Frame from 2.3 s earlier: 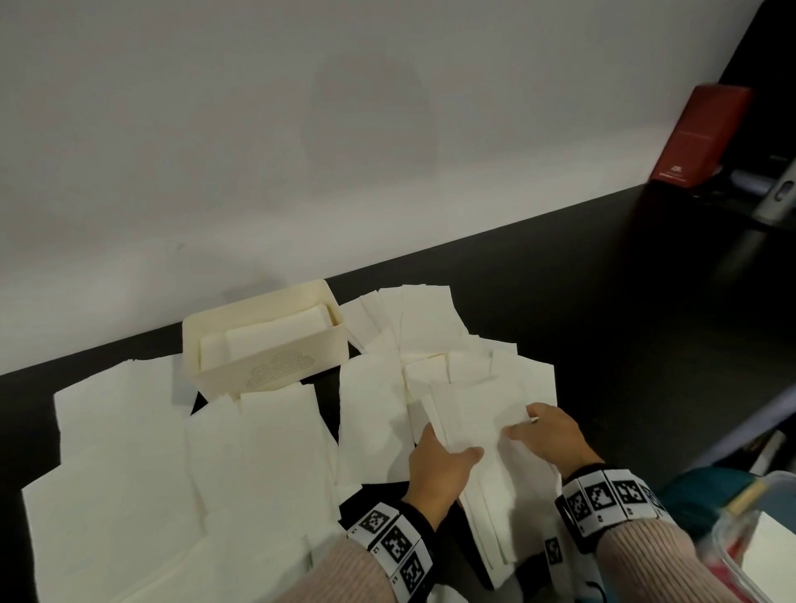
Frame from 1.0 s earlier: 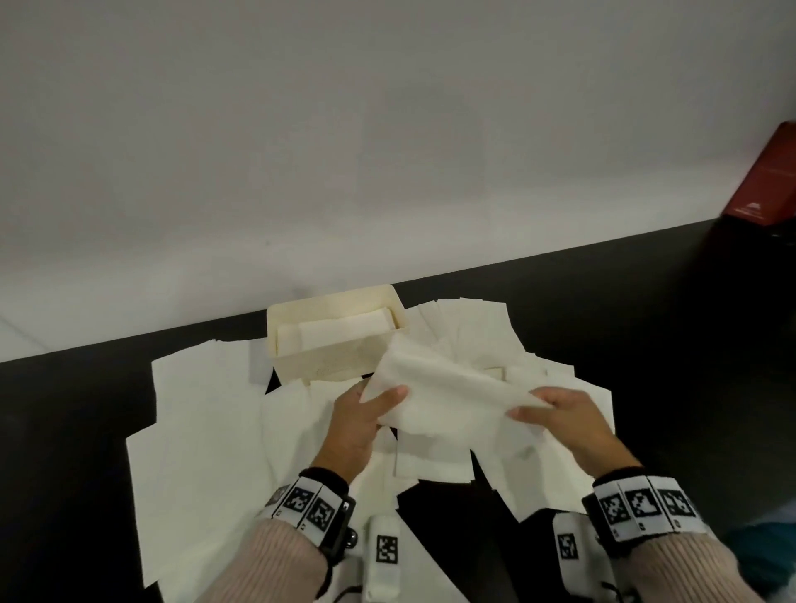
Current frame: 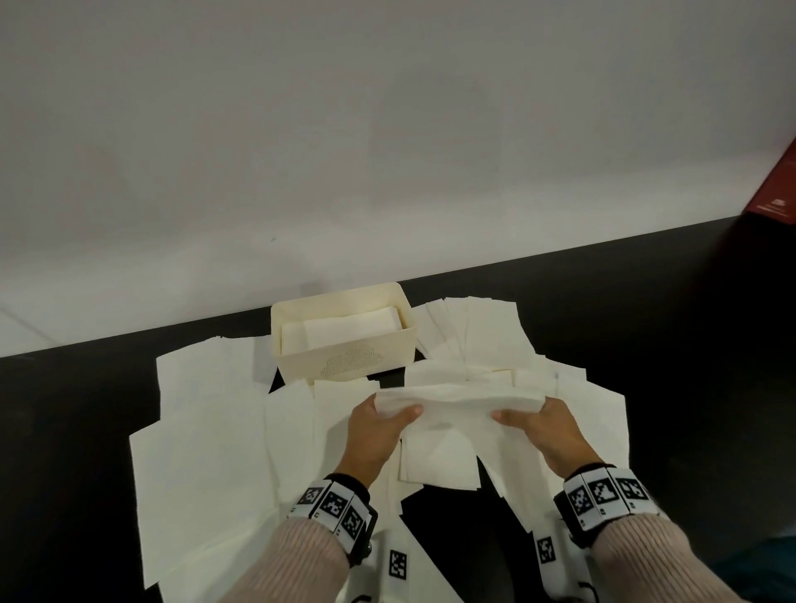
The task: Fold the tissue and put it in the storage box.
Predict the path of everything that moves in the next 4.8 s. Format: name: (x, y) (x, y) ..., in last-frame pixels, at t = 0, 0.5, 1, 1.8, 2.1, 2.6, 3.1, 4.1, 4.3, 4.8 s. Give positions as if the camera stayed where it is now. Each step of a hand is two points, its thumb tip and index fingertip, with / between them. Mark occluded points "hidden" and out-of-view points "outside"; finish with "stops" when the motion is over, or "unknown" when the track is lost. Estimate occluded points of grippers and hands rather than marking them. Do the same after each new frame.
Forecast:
stack of folded white tissues: (459, 409) (455, 404) (461, 399) (435, 391) (435, 392) (431, 410) (428, 406) (431, 408) (426, 408) (391, 335)
left hand: (422, 406)/(410, 392) (423, 406)/(407, 384) (426, 403)/(411, 380) (447, 372)/(438, 349) (386, 391)/(376, 382) (397, 420)/(384, 402) (397, 414)/(383, 395) (397, 413)/(388, 401) (391, 411)/(384, 395) (348, 337)/(341, 335)
right hand: (491, 414)/(495, 396) (487, 410)/(491, 393) (490, 413)/(499, 391) (451, 416)/(454, 395) (475, 392)/(484, 389) (458, 418)/(463, 397) (460, 413)/(466, 397) (463, 417)/(475, 397) (468, 421)/(468, 395) (443, 323)/(446, 312)

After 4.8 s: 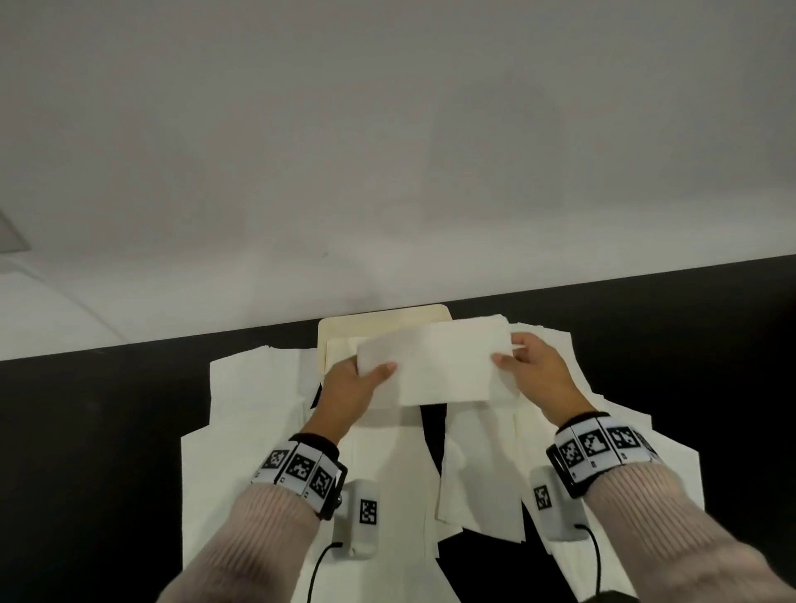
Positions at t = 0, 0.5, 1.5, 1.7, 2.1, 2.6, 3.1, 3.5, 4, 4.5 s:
stack of folded white tissues: (437, 362) (392, 334) (387, 349) (387, 349) (387, 349) hidden hidden hidden hidden hidden
folded white tissue: (481, 463) (481, 463) (481, 463) (481, 463) (492, 444) (420, 307) (388, 345) stops
stack of folded white tissues: (622, 429) (622, 429) (622, 429) (622, 429) (622, 429) (622, 429) (622, 429) (622, 429) (612, 491) (607, 494)
left hand: (393, 360)/(385, 357) (342, 323)/(334, 315) (468, 411)/(454, 397) (469, 440)/(437, 417) (497, 426)/(493, 413) (367, 285)/(352, 280) (338, 337)/(341, 331) (374, 326)/(372, 320) (548, 462)/(508, 442) (546, 458)/(518, 453)
right hand: (493, 353)/(496, 341) (445, 314)/(436, 315) (503, 409)/(512, 411) (501, 447)/(517, 434) (493, 443)/(507, 433) (472, 328)/(480, 314) (438, 326)/(434, 325) (453, 319)/(456, 316) (678, 505)/(714, 517) (629, 520)/(643, 502)

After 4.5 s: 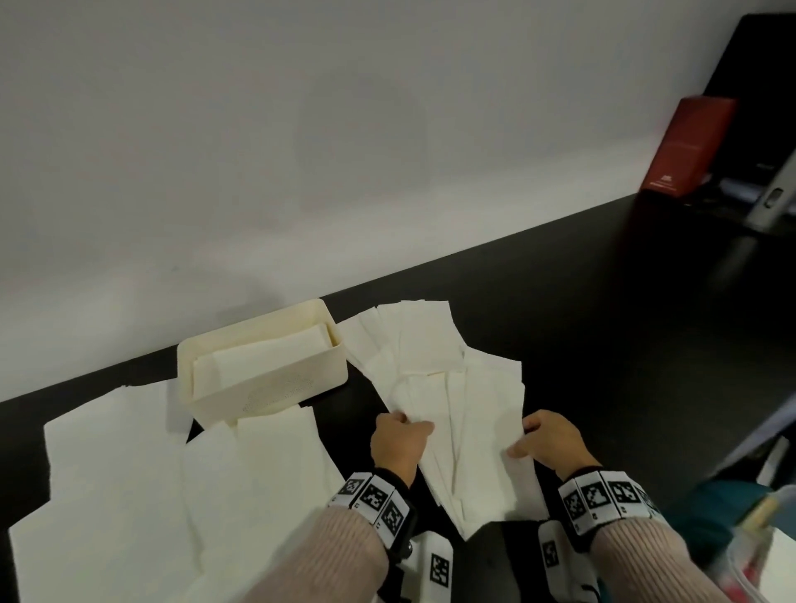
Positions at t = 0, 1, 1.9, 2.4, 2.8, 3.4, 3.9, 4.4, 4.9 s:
stack of folded white tissues: (473, 441) (476, 432) (450, 429) (417, 464) (401, 418) (427, 442) (407, 430) (414, 426) (417, 425)
left hand: (436, 423)/(414, 425) (457, 418)/(435, 403) (460, 403)/(451, 379) (432, 405)/(427, 389) (364, 390)/(364, 375) (413, 436)/(399, 412) (384, 417)/(369, 389) (391, 424)/(377, 399) (394, 426)/(377, 402)
right hand: (509, 454)/(518, 436) (508, 456)/(508, 426) (447, 434)/(442, 388) (414, 442)/(406, 400) (461, 432)/(464, 420) (466, 441)/(469, 413) (463, 436)/(463, 412) stops

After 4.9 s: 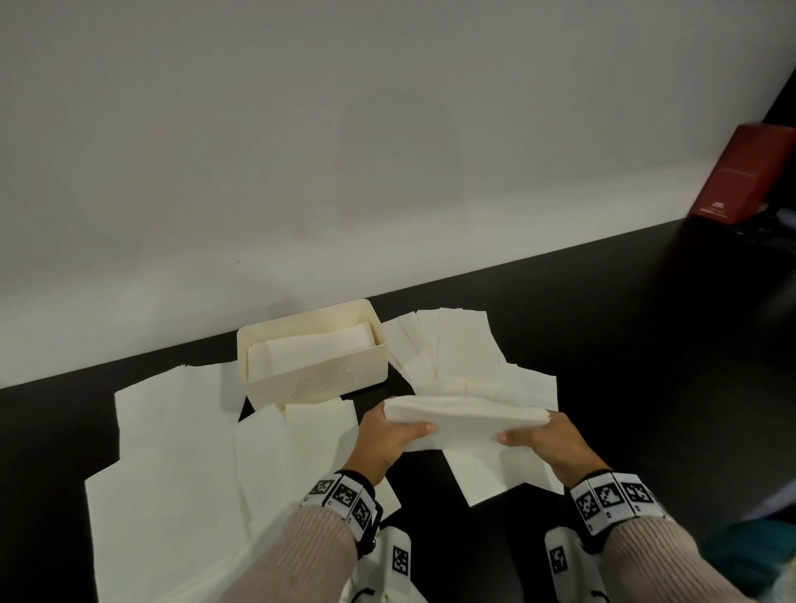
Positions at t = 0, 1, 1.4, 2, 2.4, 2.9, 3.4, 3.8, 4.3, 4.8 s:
stack of folded white tissues: (466, 421) (471, 385) (451, 386) (459, 420) (462, 417) (465, 409) (464, 409) (457, 408) (457, 413) (451, 389)
left hand: (434, 425)/(418, 401) (461, 390)/(454, 371) (455, 385)/(448, 370) (416, 428)/(408, 405) (425, 421)/(415, 398) (423, 415)/(420, 398) (427, 419)/(421, 399) (423, 416)/(416, 394) (424, 431)/(412, 406) (409, 399)/(401, 387)
right hand: (495, 444)/(502, 417) (468, 398)/(469, 367) (448, 432)/(449, 403) (507, 425)/(512, 411) (499, 427)/(502, 407) (503, 426)/(507, 407) (496, 427)/(500, 406) (491, 427)/(494, 403) (494, 436)/(497, 418) (486, 406)/(489, 390)

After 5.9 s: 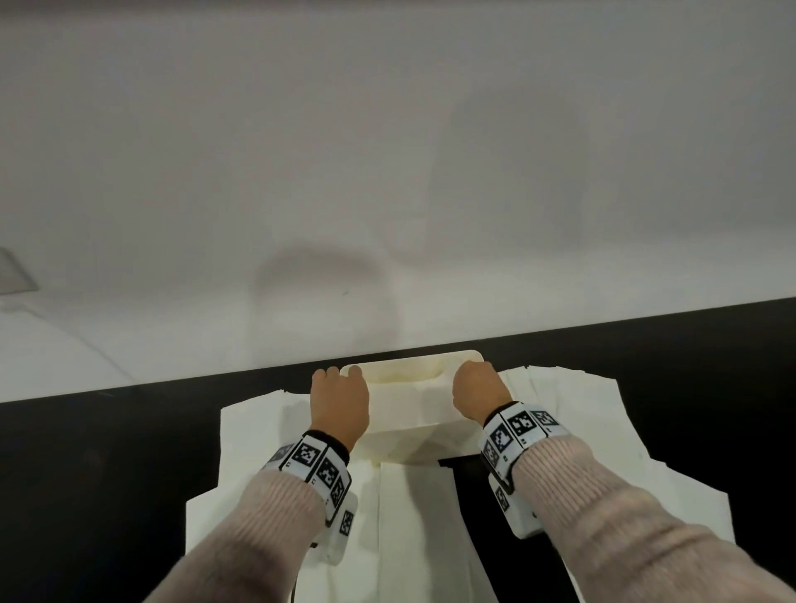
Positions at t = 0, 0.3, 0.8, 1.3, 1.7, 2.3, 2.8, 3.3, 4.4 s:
small pile of white tissues: (636, 584) (636, 584) (636, 584) (633, 553) (621, 541) (613, 567) stops
stack of folded white tissues: (576, 428) (576, 428) (576, 428) (576, 428) (576, 428) (581, 431) (573, 419) (583, 424) (613, 463)
left hand: (352, 396)/(351, 378) (352, 397)/(352, 398) (541, 433)/(531, 431) (628, 550)/(554, 519) (636, 558)/(598, 543) (576, 461)/(518, 449) (553, 440)/(512, 422) (588, 453)/(581, 425) (604, 397)/(562, 405)
right hand: (466, 386)/(463, 393) (465, 393)/(464, 397) (647, 440)/(657, 452) (683, 577)/(713, 568) (648, 578)/(683, 566) (639, 459)/(671, 445) (605, 426)/(623, 430) (601, 394)/(607, 408) (599, 426)/(601, 407)

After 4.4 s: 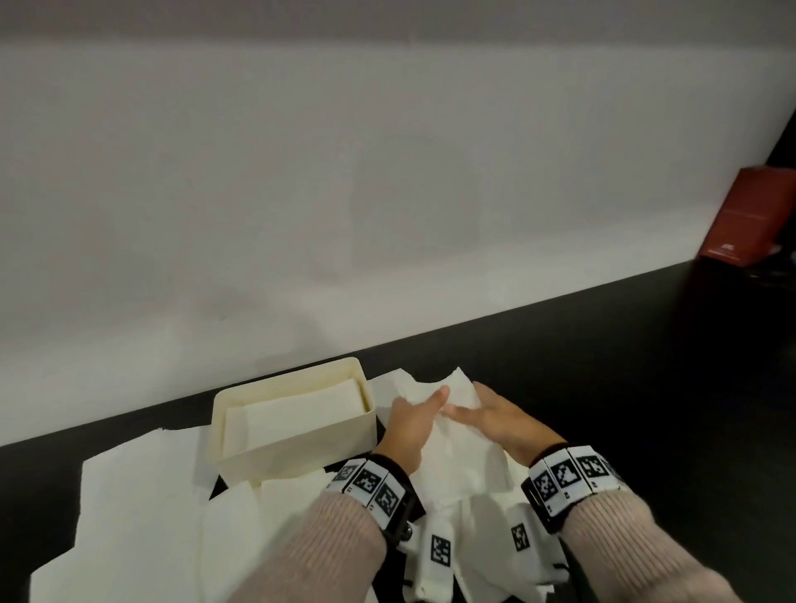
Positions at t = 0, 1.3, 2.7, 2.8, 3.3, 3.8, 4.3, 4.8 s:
stack of folded white tissues: (455, 435) (415, 525) (434, 502) (436, 498) (431, 499) (416, 473) (424, 478) (434, 514)
left hand: (449, 380)/(426, 394) (379, 520)/(365, 484) (383, 506)/(374, 482) (390, 499)/(378, 473) (392, 505)/(383, 484) (410, 491)/(406, 466) (394, 453)/(386, 432) (394, 526)/(384, 498)
right hand: (442, 406)/(453, 390) (463, 528)/(465, 497) (469, 519)/(475, 493) (471, 512)/(478, 481) (471, 510)/(476, 485) (444, 465)/(450, 435) (467, 515)/(474, 505) (473, 527)/(474, 503)

